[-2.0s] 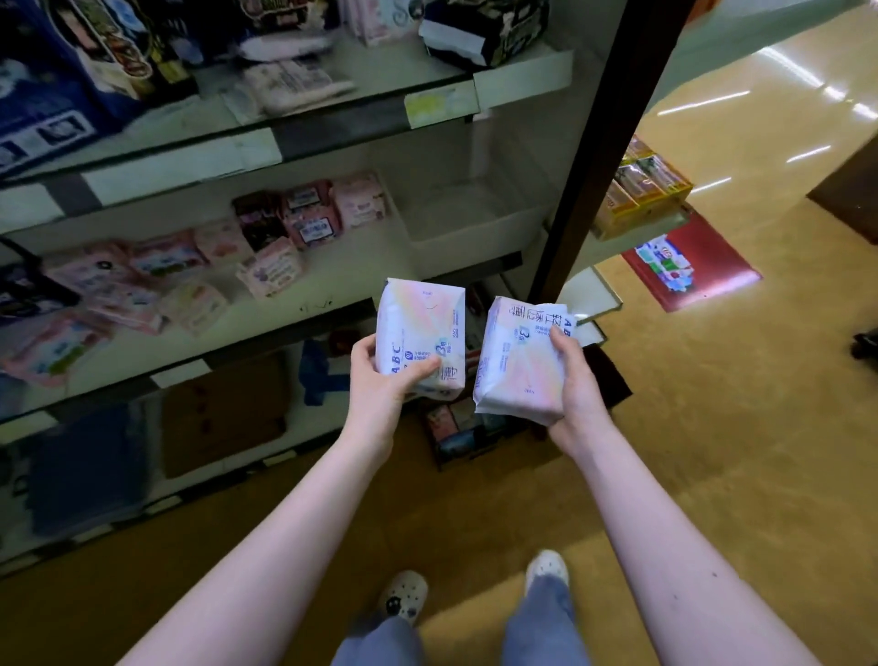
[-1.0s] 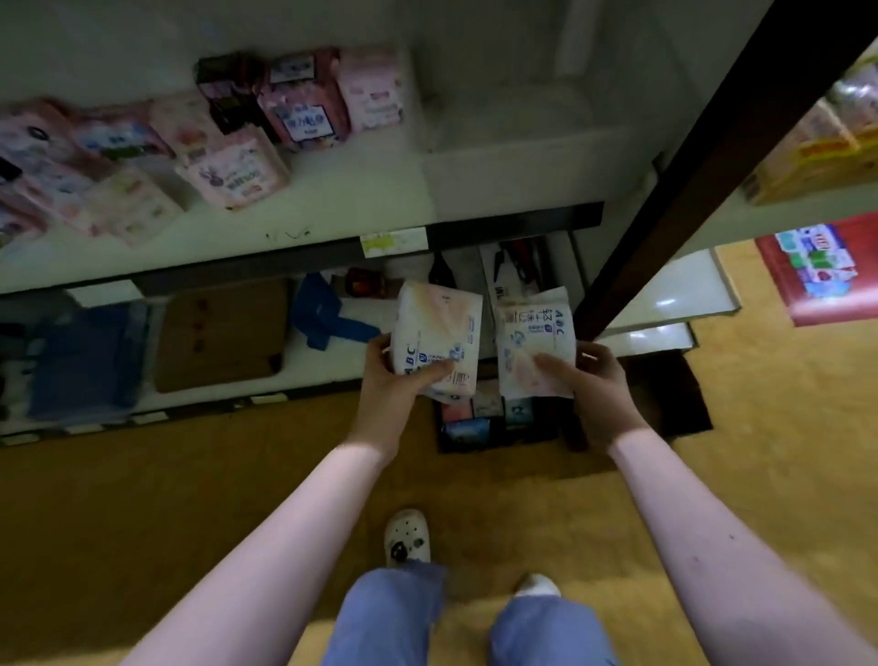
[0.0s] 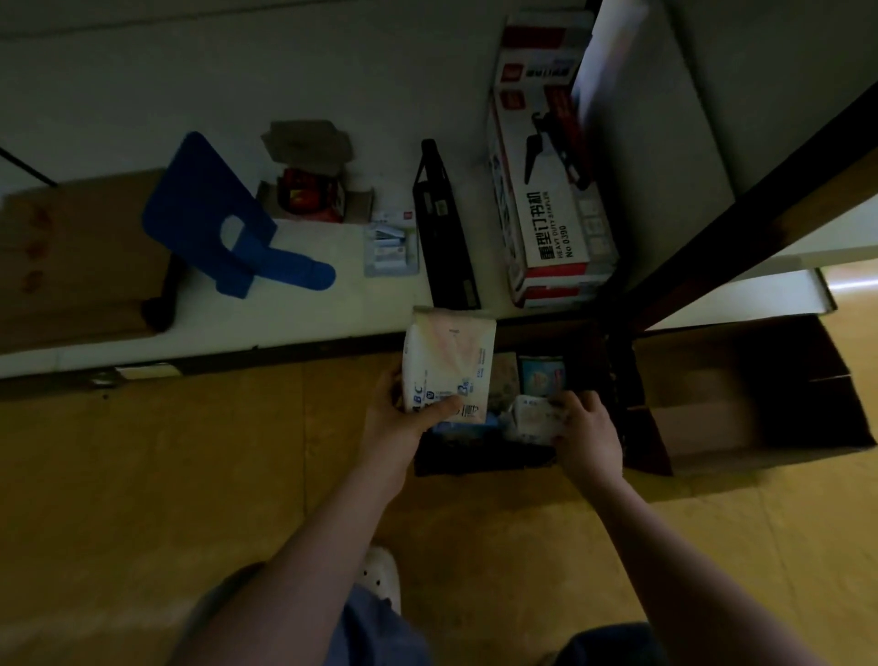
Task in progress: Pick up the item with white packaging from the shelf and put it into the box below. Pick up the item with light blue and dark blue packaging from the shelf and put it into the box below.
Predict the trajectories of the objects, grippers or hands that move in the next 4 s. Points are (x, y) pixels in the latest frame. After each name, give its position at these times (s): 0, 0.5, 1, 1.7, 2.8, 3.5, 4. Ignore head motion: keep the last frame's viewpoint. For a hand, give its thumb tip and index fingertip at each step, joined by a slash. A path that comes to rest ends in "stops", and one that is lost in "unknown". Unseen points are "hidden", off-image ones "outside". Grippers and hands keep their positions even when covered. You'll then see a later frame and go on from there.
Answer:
white pastel ABC pad pack: (450, 365) (456, 378) (478, 389) (454, 380) (458, 399) stops
white pastel ABC pad pack: (536, 419) (546, 444) (546, 444) (546, 444) (546, 444) (546, 444) hidden
left hand: (469, 400)/(430, 361) (489, 402)/(442, 387) (433, 384)/(421, 368) (434, 366)/(431, 353) unknown
right hand: (553, 433)/(559, 391) (494, 378)/(494, 366) (491, 399)/(510, 383) (469, 392)/(472, 374) unknown

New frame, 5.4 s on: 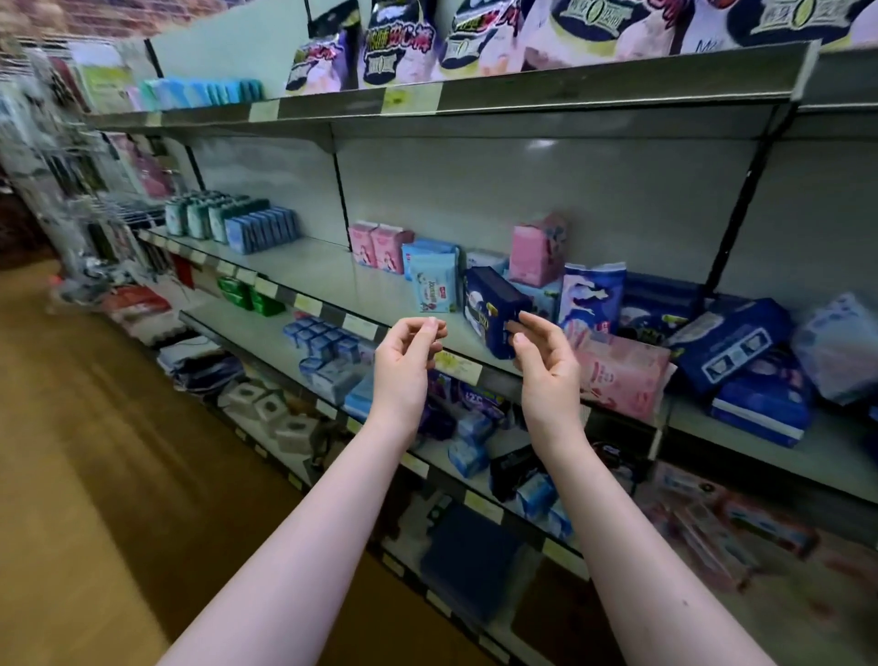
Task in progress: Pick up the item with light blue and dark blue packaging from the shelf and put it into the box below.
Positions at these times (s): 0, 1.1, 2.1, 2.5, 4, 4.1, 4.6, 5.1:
light blue pad pack: (434, 280) (432, 275) (429, 270) (502, 330) outside outside hidden hidden
dark blue 420 cartoon pad pack: (495, 310) (486, 307) (497, 290) (600, 353) outside hidden hidden hidden
left hand: (427, 321)/(444, 324) (433, 281)/(411, 255) (414, 253)/(415, 251) (490, 292)/(494, 304) outside outside unknown
right hand: (517, 333)/(515, 312) (461, 282)/(499, 259) (479, 280)/(524, 267) (585, 338)/(657, 329) unknown

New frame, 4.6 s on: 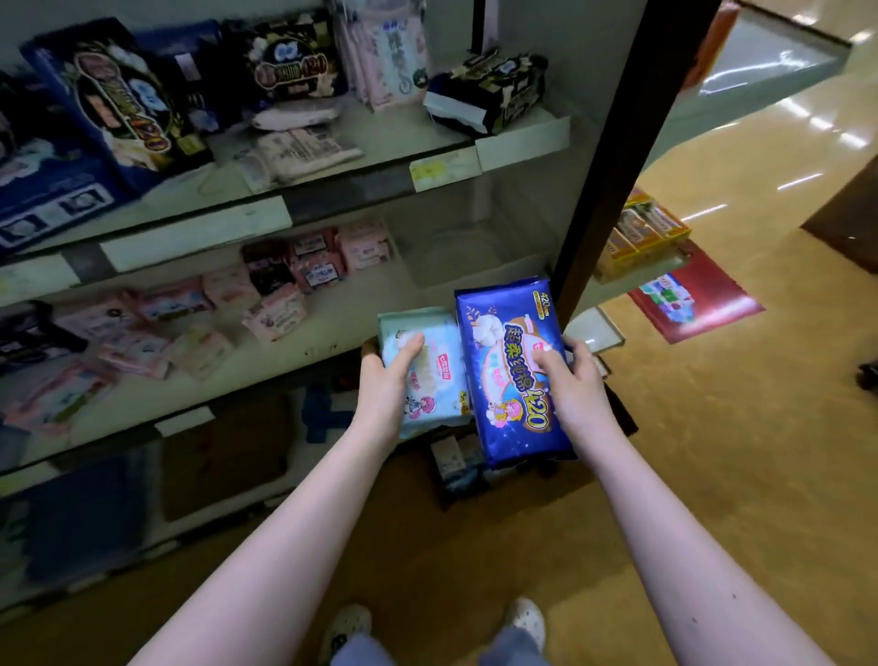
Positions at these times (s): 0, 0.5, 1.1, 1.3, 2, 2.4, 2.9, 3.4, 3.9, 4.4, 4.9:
light blue pad pack: (424, 369) (466, 369) (442, 391) (437, 414) (443, 436) (444, 438) (454, 442) (458, 475) (456, 493) (466, 493) (466, 493)
dark blue 420 cartoon pad pack: (514, 372) (535, 374) (511, 389) (505, 426) (488, 442) (486, 438) (486, 444) stops
left hand: (420, 336)/(406, 354) (466, 354)/(448, 356) (445, 383)/(426, 378) (441, 407)/(423, 402) (444, 430)/(432, 426) (446, 432)/(435, 427) (455, 437)/(445, 429) (438, 435)/(431, 433) (437, 434)/(433, 433) (440, 447)/(438, 444) (447, 422)/(444, 417)
right hand: (532, 346)/(544, 339) (532, 354)/(539, 353) (516, 382)/(525, 377) (511, 417)/(521, 416) (488, 443)/(493, 455) (487, 449)/(487, 450) (459, 440)/(457, 426) (464, 482)/(458, 463) (464, 495)/(455, 481) (459, 471)/(457, 457) (477, 429)/(473, 416)

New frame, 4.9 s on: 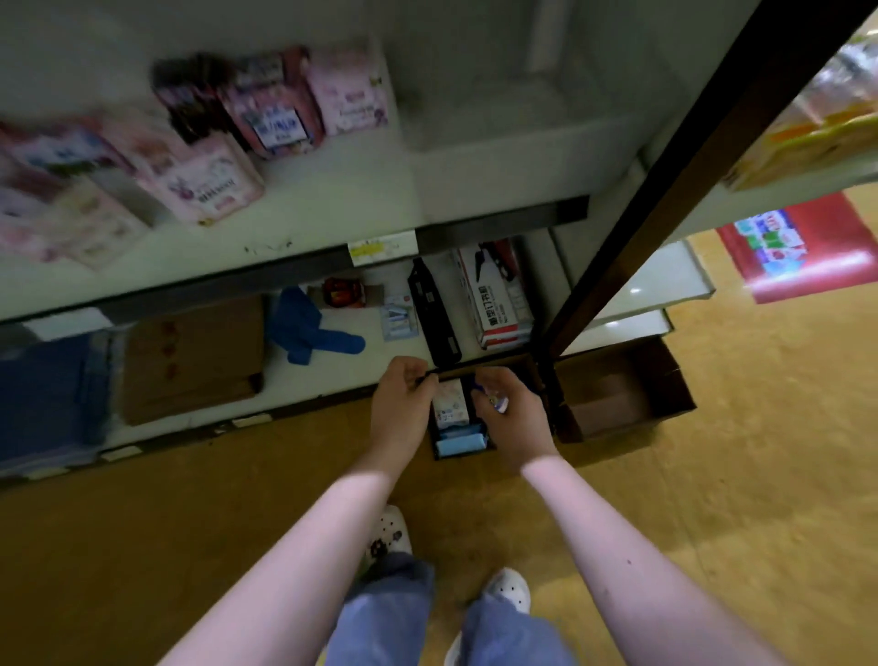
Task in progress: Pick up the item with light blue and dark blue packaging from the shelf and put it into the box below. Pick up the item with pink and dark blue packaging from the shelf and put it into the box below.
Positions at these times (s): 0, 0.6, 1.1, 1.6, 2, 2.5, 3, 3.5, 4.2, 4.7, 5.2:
left hand: (431, 374)/(428, 365) (376, 317)/(373, 303) unknown
right hand: (476, 392)/(476, 370) (461, 327)/(461, 300) unknown

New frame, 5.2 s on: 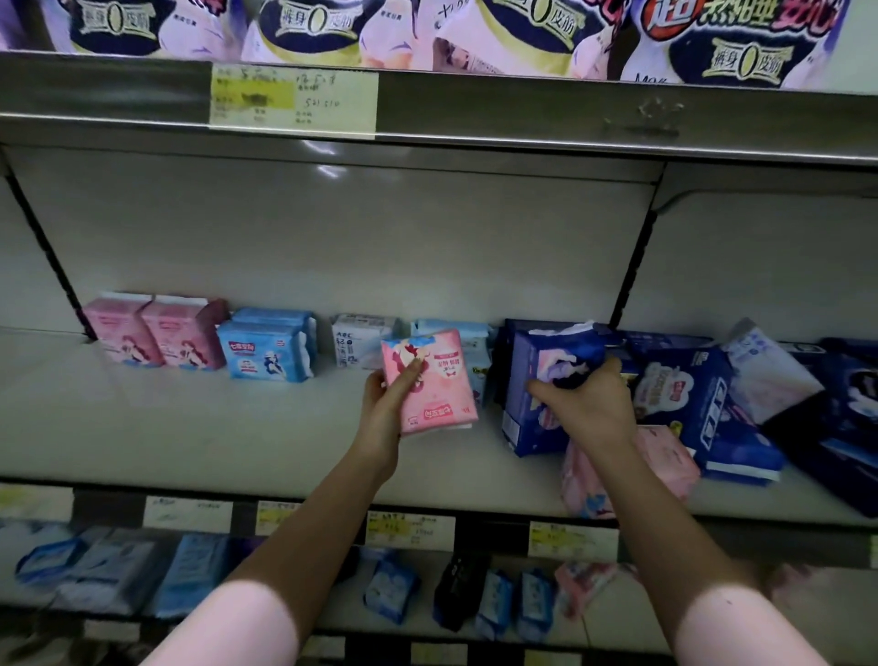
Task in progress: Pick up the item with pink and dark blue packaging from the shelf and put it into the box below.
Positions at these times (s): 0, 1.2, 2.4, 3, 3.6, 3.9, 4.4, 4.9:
pink cartoon pad pack: (429, 380) outside outside outside outside outside outside outside
dark blue pad pack with pink figure: (553, 387) outside outside outside outside outside outside outside
left hand: (423, 368)/(410, 368) outside/(865, 495) outside outside outside outside outside outside
right hand: (528, 383)/(587, 361) outside outside outside outside outside outside outside

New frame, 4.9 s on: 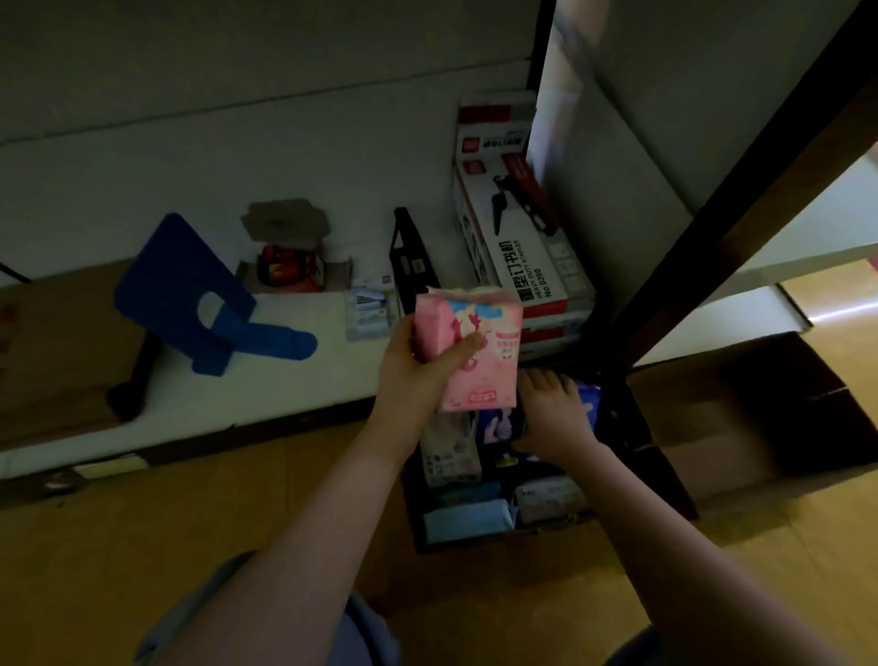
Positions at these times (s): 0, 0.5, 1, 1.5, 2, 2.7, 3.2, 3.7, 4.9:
pink cartoon pad pack: (469, 350) (520, 390) (564, 463) (560, 478) (566, 478) (566, 478) (566, 478) (566, 478) hidden
dark blue pad pack with pink figure: (551, 409) (571, 445) (571, 445) (571, 445) (571, 445) (571, 445) (571, 445) (571, 445) hidden
left hand: (480, 337)/(450, 312) (527, 377)/(480, 347) (538, 393)/(496, 369) (529, 401)/(504, 391) (541, 400)/(517, 396) (492, 388)/(489, 382) unknown
right hand: (503, 428)/(511, 365) (557, 357)/(539, 353) (569, 461)/(543, 408) (559, 462)/(527, 423) (543, 411)/(531, 394) (557, 395)/(541, 370) unknown

